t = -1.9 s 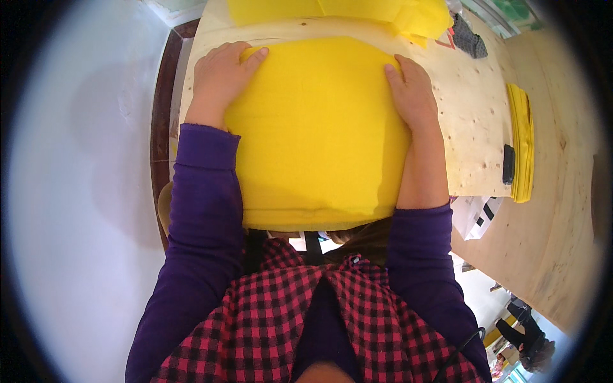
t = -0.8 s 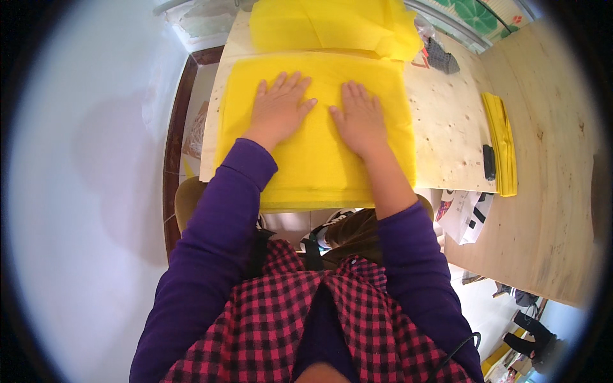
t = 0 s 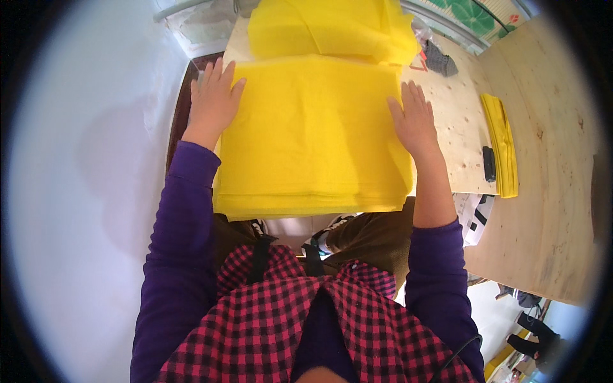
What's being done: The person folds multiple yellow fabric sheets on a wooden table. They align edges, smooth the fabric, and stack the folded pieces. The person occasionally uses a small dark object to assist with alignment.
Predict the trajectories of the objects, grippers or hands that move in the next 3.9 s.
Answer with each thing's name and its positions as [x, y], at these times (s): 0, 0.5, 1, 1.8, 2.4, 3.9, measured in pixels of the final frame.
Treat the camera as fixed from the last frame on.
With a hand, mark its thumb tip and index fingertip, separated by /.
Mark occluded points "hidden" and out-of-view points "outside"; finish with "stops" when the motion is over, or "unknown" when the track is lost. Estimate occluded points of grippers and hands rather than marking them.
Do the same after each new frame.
left hand: [244, 81]/[233, 63] [297, 90]/[292, 72] [221, 87]/[217, 75] [239, 127]/[240, 124] [241, 114]/[243, 108] [230, 121]/[232, 115]
right hand: [388, 101]/[404, 84] [351, 98]/[366, 80] [396, 100]/[402, 90] [383, 132]/[384, 122] [381, 107]/[382, 101] [383, 126]/[383, 115]

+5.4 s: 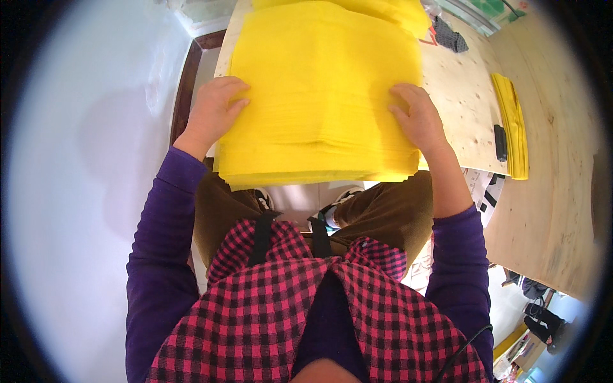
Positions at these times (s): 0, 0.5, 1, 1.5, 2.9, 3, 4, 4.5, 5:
stack of yellow fabric sheets: [322, 92] [319, 91] [319, 91] [320, 93] [316, 94] [316, 94] [334, 94] [339, 95] [334, 94]
left hand: [242, 98]/[243, 87] [240, 96]/[242, 92] [235, 101]/[236, 96] [236, 108]/[240, 101] [234, 113]/[237, 106] [234, 113]/[237, 107] [342, 109]/[355, 91] [332, 115]/[346, 99] [327, 118]/[341, 102]
right hand: [393, 105]/[395, 91] [398, 99]/[398, 97] [402, 104]/[403, 102] [406, 94]/[406, 90] [399, 115]/[399, 111] [399, 115]/[399, 111] [427, 121]/[428, 110] [435, 129]/[426, 112] [404, 144]/[420, 117]

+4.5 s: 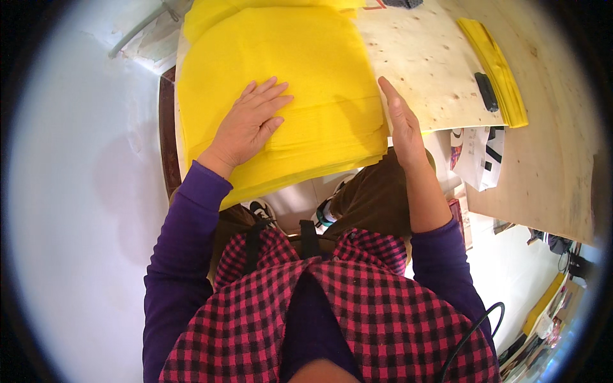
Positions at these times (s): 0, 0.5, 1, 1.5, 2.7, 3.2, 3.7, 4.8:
grey checkered cloth: [403, 3] [403, 3] [403, 3] [403, 3] [403, 3] [403, 3] [403, 3] outside
left hand: [280, 118]/[290, 97] [277, 122]/[288, 102] [281, 123]/[288, 103] [282, 123]/[289, 103] [279, 120]/[281, 93] [276, 120]/[282, 95] [273, 121]/[280, 97] [274, 139]/[279, 110]
right hand: [393, 97]/[385, 81] [370, 123]/[382, 89] [370, 117]/[379, 88] [370, 106]/[380, 75] [365, 40]/[357, 36] [447, 101]/[440, 112] [474, 98]/[468, 102] [390, 1]/[398, 1]

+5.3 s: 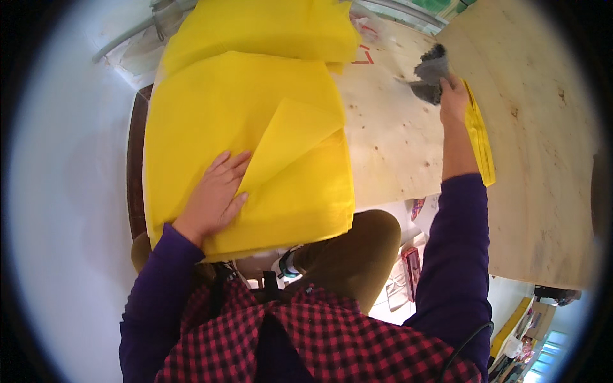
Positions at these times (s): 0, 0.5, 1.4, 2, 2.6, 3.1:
stack of yellow fabric sheets: [249, 151] [240, 157] [240, 158] stops
grey checkered cloth: [431, 75] [435, 191] [356, 248] stops
left hand: [245, 197]/[252, 166] [248, 185]/[254, 157] [252, 182]/[258, 153] [259, 195]/[260, 156] [249, 178]/[259, 151] [254, 187]/[261, 154]
right hand: [440, 74]/[440, 72] [455, 128]/[441, 134] [344, 177]/[347, 171] [318, 117]/[323, 112] [341, 186]/[340, 175] [340, 158]/[341, 153]

